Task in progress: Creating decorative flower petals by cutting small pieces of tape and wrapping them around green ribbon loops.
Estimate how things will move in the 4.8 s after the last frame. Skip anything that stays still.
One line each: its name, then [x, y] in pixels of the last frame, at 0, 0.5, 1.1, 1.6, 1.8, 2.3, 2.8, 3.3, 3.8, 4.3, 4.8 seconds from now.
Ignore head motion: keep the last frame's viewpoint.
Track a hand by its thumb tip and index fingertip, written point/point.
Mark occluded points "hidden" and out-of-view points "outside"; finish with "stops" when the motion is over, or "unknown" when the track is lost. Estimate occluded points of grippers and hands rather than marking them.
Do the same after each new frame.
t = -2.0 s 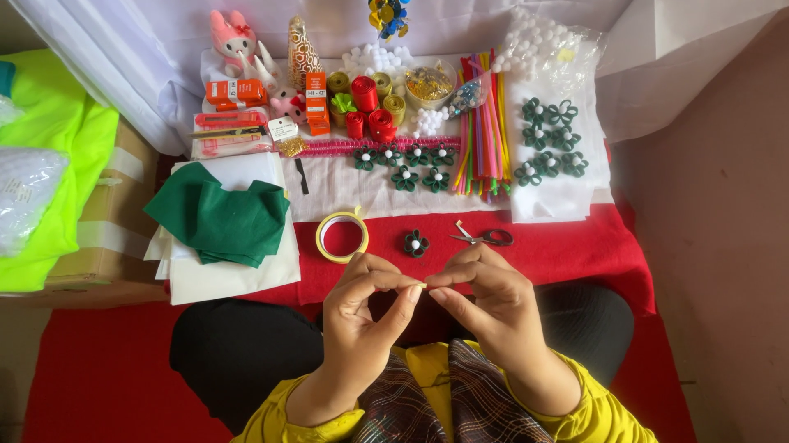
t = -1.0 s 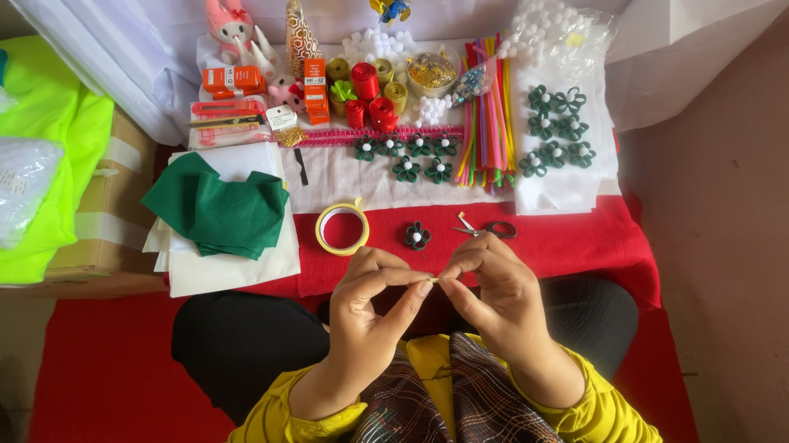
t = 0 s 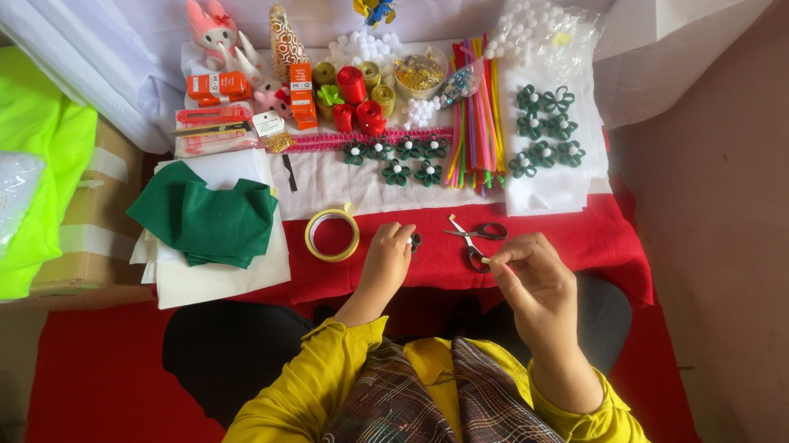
small yellow tape piece: [486, 260] [492, 262] [486, 265] [475, 264] [454, 263] [400, 256] [404, 255] [420, 274] [428, 340] [426, 347] [426, 347]
green ribbon loop petal: hidden hidden hidden hidden hidden [383, 247] [380, 249] [396, 269] [414, 333] [416, 343] [416, 344]
green ribbon loop petal: hidden hidden hidden hidden hidden hidden hidden [395, 283] [413, 350] [415, 359] [416, 362]
left hand: [408, 245]/[414, 228] [412, 235]/[416, 223] [398, 246]/[400, 240] [392, 247]/[390, 248] [386, 249]/[383, 250] [384, 250]/[383, 249] [379, 253]/[377, 251] [392, 284]/[397, 269] [403, 357]/[411, 335] [404, 367]/[415, 345] [404, 369]/[416, 349]
right hand: [490, 263]/[494, 265] [496, 264]/[499, 266] [491, 268]/[494, 270] [480, 268]/[481, 269] [459, 267]/[459, 266] [404, 257]/[402, 259] [408, 255]/[407, 256] [423, 277]/[425, 274] [440, 345]/[440, 338] [444, 361]/[441, 343] [442, 361]/[440, 344]

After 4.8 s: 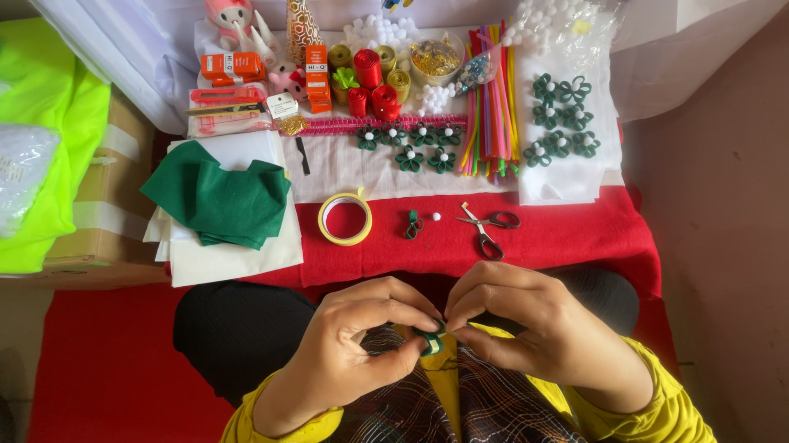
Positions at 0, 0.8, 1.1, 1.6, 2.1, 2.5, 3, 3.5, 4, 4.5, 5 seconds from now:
small yellow tape piece: [444, 330] [444, 328] [442, 327] [438, 325] [438, 332] [432, 320] [434, 319] [429, 307] [430, 298] [429, 287] [426, 279]
green ribbon loop petal: [433, 327] [430, 331] [429, 331] [428, 329] [427, 332] [422, 323] [425, 323] [426, 308] [428, 297] [428, 289] [424, 280]
green ribbon loop petal: [433, 345] [438, 352] [436, 347] [431, 346] [428, 346] [422, 340] [428, 344] [428, 329] [434, 316] [435, 310] [439, 308]
left hand: [420, 352]/[434, 331] [429, 357]/[434, 334] [427, 352]/[432, 332] [423, 353]/[430, 330] [419, 352]/[427, 335] [415, 351]/[420, 329] [421, 354]/[423, 326] [422, 334]/[420, 305] [427, 313]/[422, 299] [422, 311]/[420, 290] [416, 300]/[414, 280]
right hand: [459, 344]/[458, 327] [455, 341]/[457, 329] [453, 342]/[453, 330] [457, 340]/[457, 327] [456, 335]/[449, 323] [466, 344]/[470, 333] [453, 343]/[446, 331] [449, 343]/[454, 329] [434, 333]/[443, 314] [438, 326]/[444, 318] [448, 323]/[455, 317]

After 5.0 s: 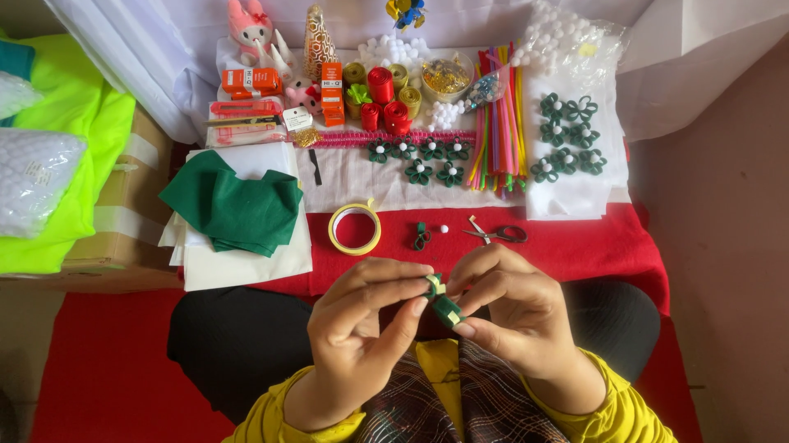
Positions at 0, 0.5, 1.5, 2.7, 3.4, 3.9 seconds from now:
small yellow tape piece: [435, 284] [419, 263] [429, 285] [432, 296] [438, 307] [436, 317]
green ribbon loop petal: [434, 285] [421, 266] [431, 285] [434, 294] [442, 302] [438, 313]
green ribbon loop petal: [448, 313] [482, 307] [473, 313] [464, 320] [462, 340] [468, 346]
left hand: [426, 305]/[424, 284] [415, 283]/[412, 263] [429, 299]/[413, 278] [432, 303]/[427, 285] [437, 316]/[433, 304] [434, 325]/[429, 311]
right hand: [456, 328]/[463, 322] [486, 319]/[494, 313] [476, 327]/[491, 315] [468, 327]/[475, 316] [464, 350]/[468, 339] [472, 353]/[476, 342]

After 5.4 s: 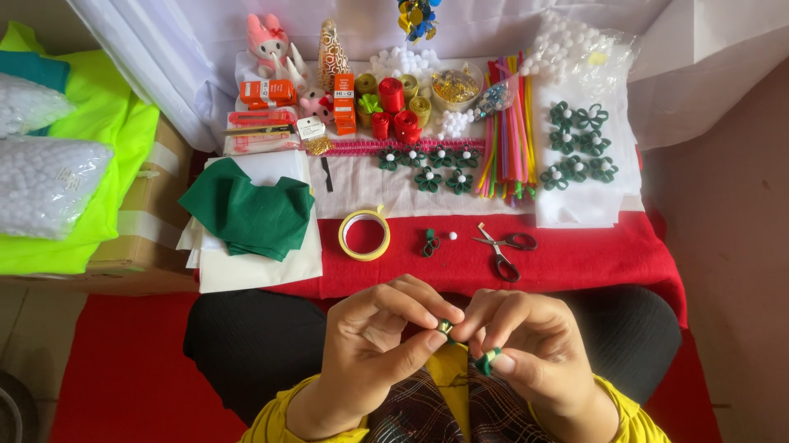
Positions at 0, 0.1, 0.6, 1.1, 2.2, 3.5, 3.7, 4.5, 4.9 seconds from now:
green ribbon loop petal: [445, 329] [445, 331] [444, 334] [447, 336] [452, 333] [451, 320] [438, 318] [436, 317] [444, 313]
green ribbon loop petal: [487, 361] [489, 359] [473, 356] [460, 350] [460, 342] [456, 323] [439, 326] [448, 314] [456, 309]
left hand: [439, 344]/[429, 330] [440, 343]/[430, 332] [440, 346]/[430, 338] [445, 349]/[435, 341] [446, 349]/[439, 344] [447, 333]/[417, 292] [432, 317]/[392, 256] [427, 307]/[418, 276] [434, 307]/[431, 284]
right hand: [491, 362]/[491, 351] [494, 362]/[492, 351] [475, 360]/[478, 351] [462, 356]/[462, 348] [463, 353]/[466, 345] [458, 335]/[463, 324] [462, 334]/[463, 322] [460, 334]/[460, 305] [460, 324]/[465, 304]

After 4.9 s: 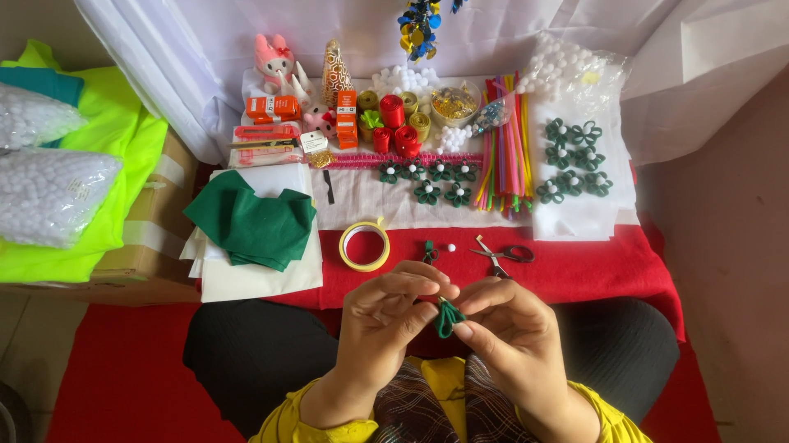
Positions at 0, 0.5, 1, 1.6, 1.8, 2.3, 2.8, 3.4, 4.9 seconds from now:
green ribbon loop petal: [444, 320] [448, 309] [447, 308] [449, 305] [449, 305] [444, 295] [437, 285] [404, 249] hidden
green ribbon loop petal: [455, 316] [461, 312] [466, 311] [466, 300] [467, 299] [462, 290] [453, 285] [407, 250] hidden
small black-handled scissors: [498, 257] [498, 257] [498, 257] [498, 257] [498, 257] [498, 257] [498, 257] [499, 254] [490, 275]
small yellow tape piece: [478, 237] [478, 237] [478, 237] [478, 237] [478, 237] [478, 237] [478, 237] [478, 237] [462, 250]
left hand: [434, 314]/[431, 292] [443, 324]/[436, 291] [446, 326]/[442, 295] [454, 333]/[448, 285] [450, 326]/[444, 285] [446, 319]/[438, 275] [443, 301]/[441, 268] [412, 252]/[409, 233] [422, 271]/[424, 257]
right hand: [459, 332]/[464, 312] [463, 328]/[472, 310] [462, 327]/[472, 304] [468, 320]/[471, 291] [470, 314]/[469, 293] [468, 308]/[464, 283] [455, 305]/[455, 273] [493, 267]/[500, 250] [496, 304]/[505, 273]

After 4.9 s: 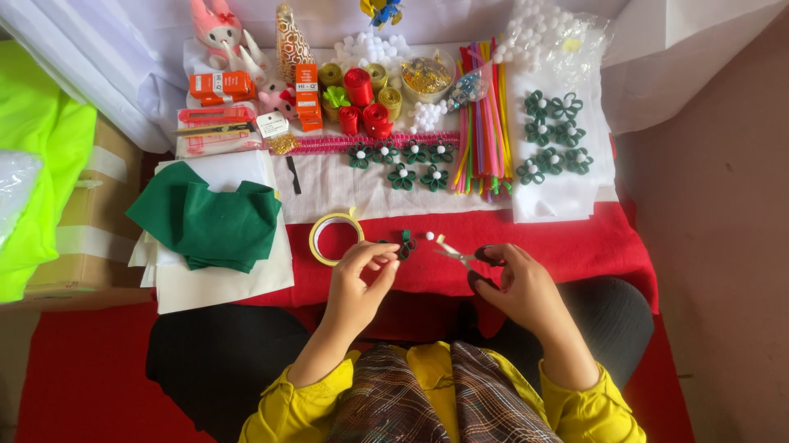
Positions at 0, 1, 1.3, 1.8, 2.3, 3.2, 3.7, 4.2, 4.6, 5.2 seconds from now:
small black-handled scissors: [470, 260] [477, 248] stops
small yellow tape piece: [440, 239] [406, 245] [406, 255] [431, 291] [428, 304] [430, 313] stops
left hand: [398, 262]/[399, 248] [401, 254]/[408, 253] [395, 266]/[410, 263] [414, 308]/[428, 294] [412, 317]/[429, 306] [427, 318]/[430, 311] [425, 315]/[428, 310] [423, 320]/[422, 313] stops
right hand: [477, 289]/[485, 255] [479, 276]/[495, 246] [485, 265]/[493, 239] [454, 300]/[449, 281] [441, 303]/[439, 296] [441, 317]/[443, 297] [440, 312]/[439, 306] [437, 314]/[436, 308] [436, 314]/[433, 302] [440, 307]/[436, 303]

